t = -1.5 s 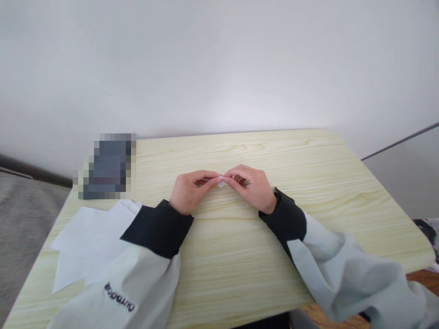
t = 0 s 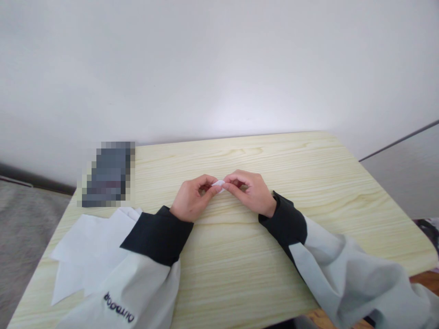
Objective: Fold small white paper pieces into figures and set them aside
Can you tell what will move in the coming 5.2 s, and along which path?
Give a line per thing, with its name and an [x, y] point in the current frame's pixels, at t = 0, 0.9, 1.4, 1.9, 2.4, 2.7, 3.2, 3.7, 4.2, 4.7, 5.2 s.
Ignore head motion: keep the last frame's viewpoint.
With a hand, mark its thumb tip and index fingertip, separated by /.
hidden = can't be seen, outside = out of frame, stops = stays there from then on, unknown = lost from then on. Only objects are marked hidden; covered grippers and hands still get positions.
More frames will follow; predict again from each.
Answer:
small folded white paper figure: [219, 185] [215, 181] [216, 185] [215, 180] [214, 181] [216, 186] [216, 184] [215, 181] [214, 185] [213, 180] [214, 177]
left hand: [224, 186]/[220, 188] [214, 179]/[213, 179] [216, 182]/[215, 183] [217, 181]/[213, 179] [219, 186]/[218, 186] [216, 180]/[214, 180] [216, 180]/[215, 180] [220, 185]/[217, 180] [216, 181]/[215, 181] [208, 173]/[207, 176] [214, 181]/[212, 174]
right hand: [224, 186]/[224, 187] [215, 179]/[216, 181] [218, 183]/[219, 185] [219, 178]/[218, 179] [218, 181]/[218, 182] [217, 182]/[217, 185] [218, 180]/[216, 183] [219, 178]/[217, 180] [218, 181]/[216, 184] [219, 176]/[216, 178] [224, 172]/[220, 172]

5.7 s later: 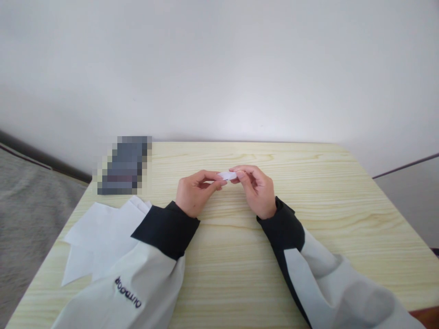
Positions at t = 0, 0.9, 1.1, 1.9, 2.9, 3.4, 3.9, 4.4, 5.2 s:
left hand: [227, 182]/[222, 180] [224, 184]/[224, 183] [225, 184]/[221, 182] [221, 176]/[218, 174] [224, 184]/[225, 181] [223, 184]/[225, 185] [221, 183]/[224, 185] [218, 180]/[222, 180] [221, 181]/[220, 182]
right hand: [239, 174]/[234, 172] [231, 185]/[229, 186] [230, 184]/[229, 184] [230, 181]/[232, 179] [231, 184]/[226, 183] [230, 185]/[226, 186] [232, 184]/[227, 186] [233, 181]/[230, 180] [230, 184]/[229, 183]

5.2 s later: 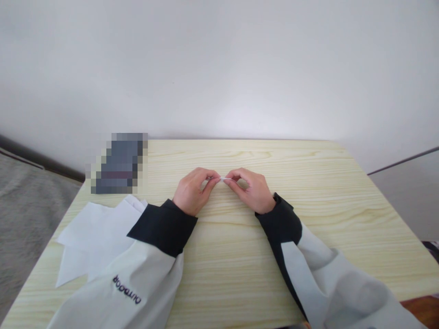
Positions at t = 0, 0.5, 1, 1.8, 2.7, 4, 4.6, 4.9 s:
left hand: [219, 179]/[218, 179] [220, 178]/[217, 176] [215, 177]/[215, 176] [219, 177]/[221, 170] [218, 178]/[213, 174] [217, 184]/[220, 183] [214, 184]/[218, 184] [219, 186]/[222, 185]
right hand: [227, 181]/[227, 181] [228, 179]/[226, 179] [233, 173]/[229, 174] [229, 177]/[230, 173] [230, 176]/[229, 177] [230, 185]/[227, 186] stops

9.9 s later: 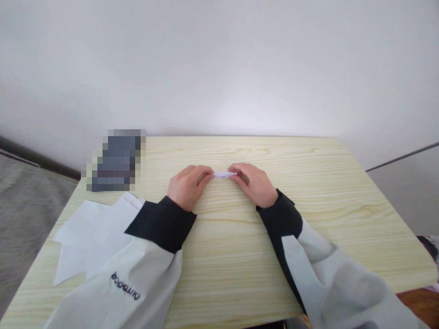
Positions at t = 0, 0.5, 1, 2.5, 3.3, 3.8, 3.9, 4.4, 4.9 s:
small folded white paper figure: [222, 175] [222, 177] [221, 178] [222, 184] stops
left hand: [211, 175]/[211, 173] [214, 177]/[216, 178] [216, 178]/[216, 176] [221, 187]/[221, 183] stops
right hand: [231, 177]/[228, 172] [230, 177]/[227, 175] [228, 179]/[224, 178] [224, 188]/[224, 184] [225, 187]/[224, 185] [224, 187]/[223, 185] [224, 188]/[224, 186] [224, 187]/[223, 184] [228, 186]/[229, 182]

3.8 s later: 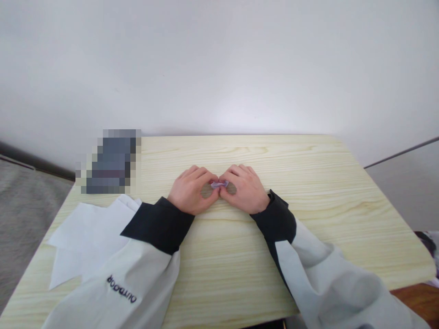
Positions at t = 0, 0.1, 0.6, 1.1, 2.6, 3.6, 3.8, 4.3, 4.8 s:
small folded white paper figure: [219, 185] [219, 185] [219, 184] [220, 184] [282, 152] [322, 143] [324, 143] [320, 145] [320, 145]
left hand: [218, 187]/[217, 184] [218, 188]/[217, 185] [217, 188]/[217, 184] [217, 186]/[218, 183] [218, 183]/[220, 175] [240, 184]/[241, 174] [243, 186]/[244, 174] [242, 186]/[242, 175] [238, 184]/[240, 177]
right hand: [221, 187]/[221, 185] [222, 188]/[221, 185] [222, 187]/[220, 184] [225, 186]/[226, 182] [290, 153]/[286, 150] [328, 145]/[324, 143] [329, 145]/[325, 142] [330, 146]/[330, 141] [296, 152]/[295, 147]

